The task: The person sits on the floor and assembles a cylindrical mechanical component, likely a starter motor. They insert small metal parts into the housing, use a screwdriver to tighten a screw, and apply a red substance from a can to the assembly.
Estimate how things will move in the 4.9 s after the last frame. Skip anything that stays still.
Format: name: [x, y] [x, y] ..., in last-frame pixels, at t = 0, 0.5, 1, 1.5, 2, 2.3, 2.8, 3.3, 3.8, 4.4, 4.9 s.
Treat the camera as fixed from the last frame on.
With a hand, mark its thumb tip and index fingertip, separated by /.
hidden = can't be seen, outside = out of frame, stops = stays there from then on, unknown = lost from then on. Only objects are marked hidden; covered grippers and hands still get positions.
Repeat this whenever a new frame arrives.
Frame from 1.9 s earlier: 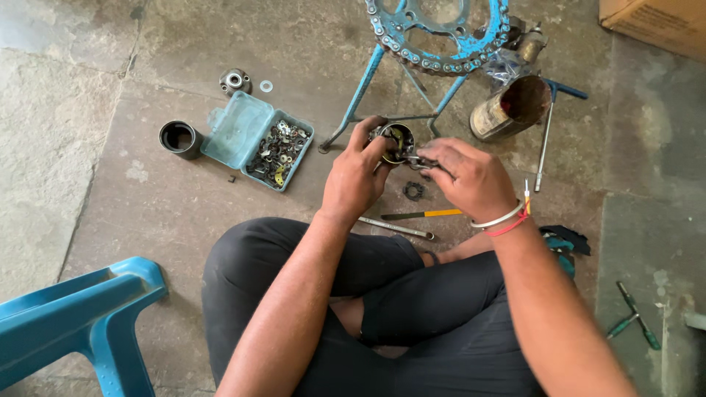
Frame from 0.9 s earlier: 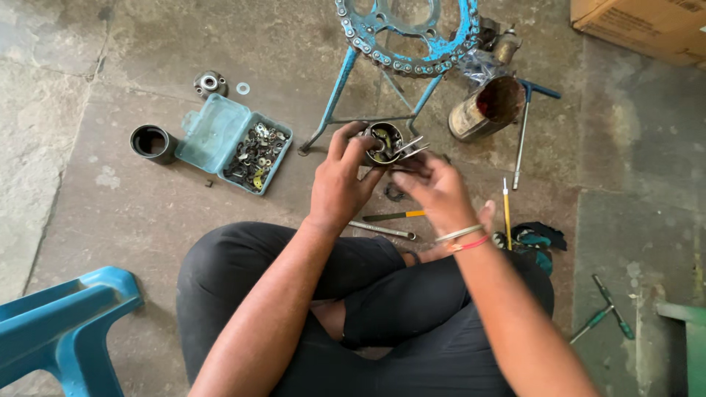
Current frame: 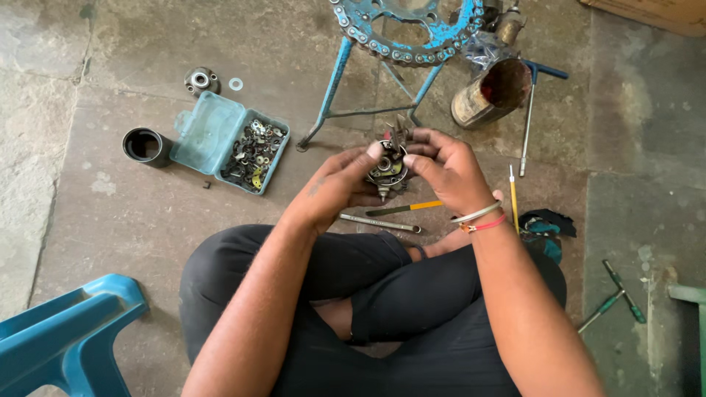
round motor end housing: [386, 163] [323, 108] [342, 99] [338, 94] [350, 98] [350, 102] [369, 124] [377, 128] stops
metal spring clip: [397, 132] [319, 71] [336, 69] [332, 56] [346, 77] [344, 82] [371, 111] [380, 121] stops
left hand: [369, 147]/[382, 153] [307, 115]/[321, 103] [327, 117]/[332, 86] [328, 115]/[327, 84] [337, 125]/[336, 84] [336, 129]/[338, 86] [359, 151]/[357, 104] [368, 160]/[365, 111] stops
right hand: [410, 159]/[404, 136] [338, 175]/[342, 163] [312, 162]/[312, 130] [348, 173]/[347, 167] [327, 141]/[317, 119] [338, 162]/[342, 156] [397, 140]/[399, 124] [391, 144]/[393, 132] [395, 139]/[397, 127] [391, 140]/[394, 129] [389, 145]/[388, 132]

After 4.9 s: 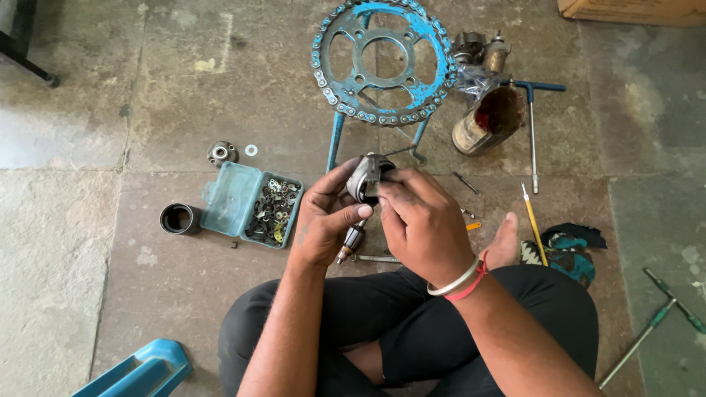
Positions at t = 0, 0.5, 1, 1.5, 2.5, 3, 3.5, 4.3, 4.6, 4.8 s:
round motor end housing: [371, 180] [348, 162] [361, 170] [353, 163] [358, 166] [358, 165] [362, 164] stops
metal spring clip: [373, 173] [337, 155] [365, 159] [361, 153] [374, 156] [365, 152] [369, 151] [374, 152] stops
left hand: [367, 211]/[359, 161] [344, 195]/[336, 144] [361, 199]/[349, 150] [361, 194]/[344, 142] [366, 197]/[352, 146] [361, 195]/[351, 147] [364, 194]/[355, 148] [367, 195]/[358, 148] stops
right hand: [383, 199]/[380, 186] [381, 193]/[380, 176] [374, 184]/[379, 171] [374, 180]/[380, 165] [375, 178]/[371, 164] [373, 184]/[372, 165] [374, 184]/[375, 165] [376, 181]/[381, 170] [378, 182]/[378, 172] [378, 185]/[375, 173]

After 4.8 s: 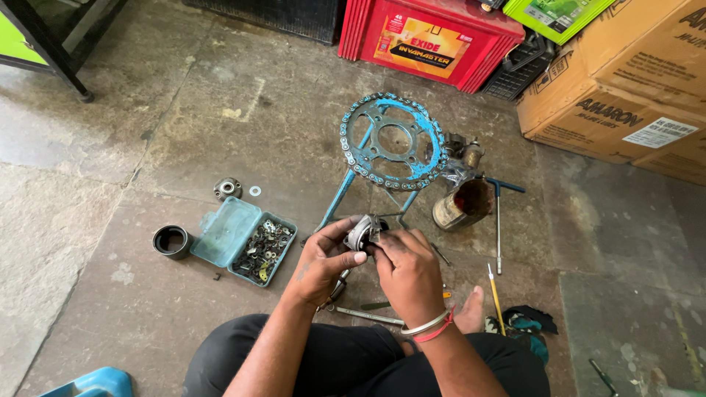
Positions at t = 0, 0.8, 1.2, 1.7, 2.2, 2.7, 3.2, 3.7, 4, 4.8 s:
round motor end housing: [365, 234] [363, 229] [373, 224] [364, 233] [362, 235] [366, 237] [410, 239] [392, 258] [397, 255] [383, 260]
motor armature with shaft: [336, 290] [336, 290] [336, 290] [336, 290] [336, 290] [341, 285] [344, 282] [347, 280] [324, 235] [347, 252]
metal spring clip: [375, 225] [359, 211] [360, 202] [347, 212] [345, 215] [351, 216] [400, 216] [377, 236] [383, 231] hidden
left hand: [362, 257]/[363, 220] [355, 246]/[357, 215] [362, 256]/[360, 221] [359, 260]/[357, 234] [358, 263]/[356, 240] [362, 265]/[360, 242] [358, 261]/[348, 248] [350, 286]/[340, 280] [340, 246]/[323, 236] [362, 270]/[352, 230]
right hand: [377, 248]/[376, 238] [364, 252]/[369, 226] [369, 246]/[375, 225] [365, 254]/[368, 235] [363, 256]/[372, 236] [368, 260]/[373, 238] [404, 265]/[413, 244] [393, 282]/[399, 261] [395, 279]/[403, 259] [382, 285]/[387, 262]

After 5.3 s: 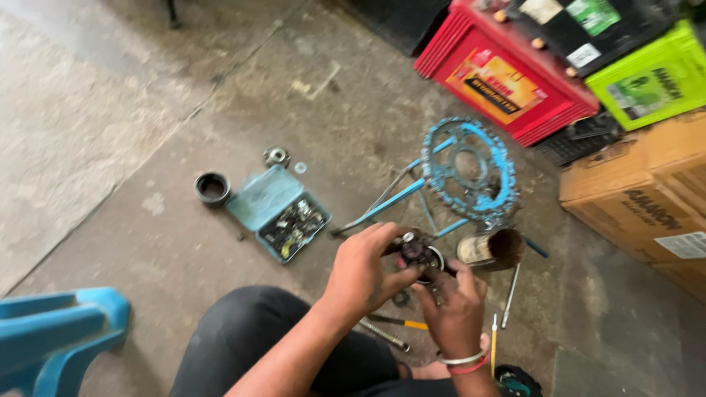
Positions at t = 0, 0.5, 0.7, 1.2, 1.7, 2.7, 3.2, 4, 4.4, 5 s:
round motor end housing: [427, 265] [432, 257] [434, 256] [433, 254] [433, 251] [436, 254] [432, 259] [437, 260] [433, 250] [405, 253]
motor armature with shaft: [414, 250] [418, 250] [418, 251] [424, 250] [424, 246] [431, 250] [441, 251] [437, 250] [441, 234] [420, 259]
metal spring clip: hidden hidden hidden hidden hidden [425, 229] [423, 225] hidden hidden [409, 232]
left hand: [414, 271]/[409, 233] [425, 267]/[405, 241] [427, 266]/[404, 245] [430, 264]/[402, 245] [433, 265]/[414, 241] [422, 268]/[429, 239] [430, 271]/[435, 238] [416, 265]/[436, 233] [429, 250]/[419, 215] [421, 269]/[419, 252]
right hand: [416, 286]/[428, 268] [418, 278]/[433, 263] [419, 279]/[432, 262] [419, 278]/[432, 260] [423, 278]/[433, 263] [422, 277]/[435, 262] [423, 280]/[438, 264] [422, 284]/[435, 269] [428, 277]/[443, 265] [459, 287]/[464, 267]

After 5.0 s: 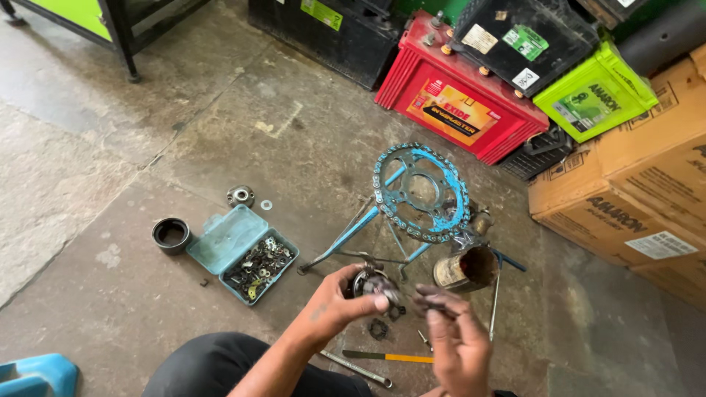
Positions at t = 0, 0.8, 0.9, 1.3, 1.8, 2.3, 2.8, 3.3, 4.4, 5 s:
round motor end housing: [367, 285] [380, 313] [383, 308] [358, 303] [347, 300] [334, 310] [341, 314] [339, 319] [334, 318] [334, 323]
motor armature with shaft: [382, 290] [397, 334] [399, 330] [363, 286] [363, 313] [350, 324] [358, 327] stops
metal spring clip: [370, 262] [445, 303] [422, 323] hidden hidden hidden hidden hidden hidden hidden
left hand: [381, 301]/[383, 282] [405, 364]/[392, 299] [403, 358]/[390, 288] [359, 278]/[370, 283] [334, 267]/[355, 286] [323, 282]/[342, 295] [334, 294]/[349, 303] [331, 289]/[349, 304] [326, 292]/[344, 305] [327, 296]/[345, 308]
right hand: [423, 315]/[427, 294] [425, 305]/[435, 301] [412, 323]/[411, 318] [367, 324]/[367, 308] [371, 319]/[390, 304] [344, 340]/[369, 322] [354, 330]/[362, 336] [360, 335]/[376, 315] [361, 332]/[379, 329] [364, 334]/[383, 332]

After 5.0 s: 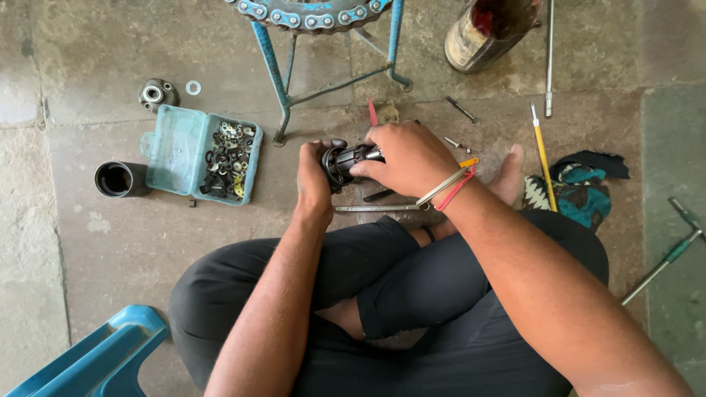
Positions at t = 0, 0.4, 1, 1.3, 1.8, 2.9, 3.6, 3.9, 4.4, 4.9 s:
round motor end housing: [335, 165] [341, 171] [336, 151] [264, 149] [209, 164] [235, 149] [256, 156] [256, 155] [241, 153] [236, 154]
motor armature with shaft: [355, 161] [356, 168] [336, 140] [249, 150] [209, 172] [258, 141] [281, 153] [280, 149] [262, 143] [256, 145]
yellow and black hacksaw blade: [381, 195] [381, 195] [381, 195] [381, 195] [338, 207] [14, 288] outside outside outside outside
left hand: [311, 144]/[341, 145] [325, 147]/[346, 146] [315, 144]/[333, 117] [209, 162]/[261, 106] [159, 190]/[220, 104] [241, 147]/[241, 97] [267, 158]/[267, 106] [265, 153]/[267, 105] [243, 145]/[242, 102] [243, 149]/[231, 101]
right hand: [353, 172]/[378, 157] [353, 161]/[392, 173] [412, 137]/[409, 124] [402, 176]/[402, 165] [397, 194]/[392, 183] [342, 201]/[341, 182] [331, 192]/[313, 179] [316, 186]/[298, 173] [301, 195]/[292, 176] [310, 180]/[301, 164]

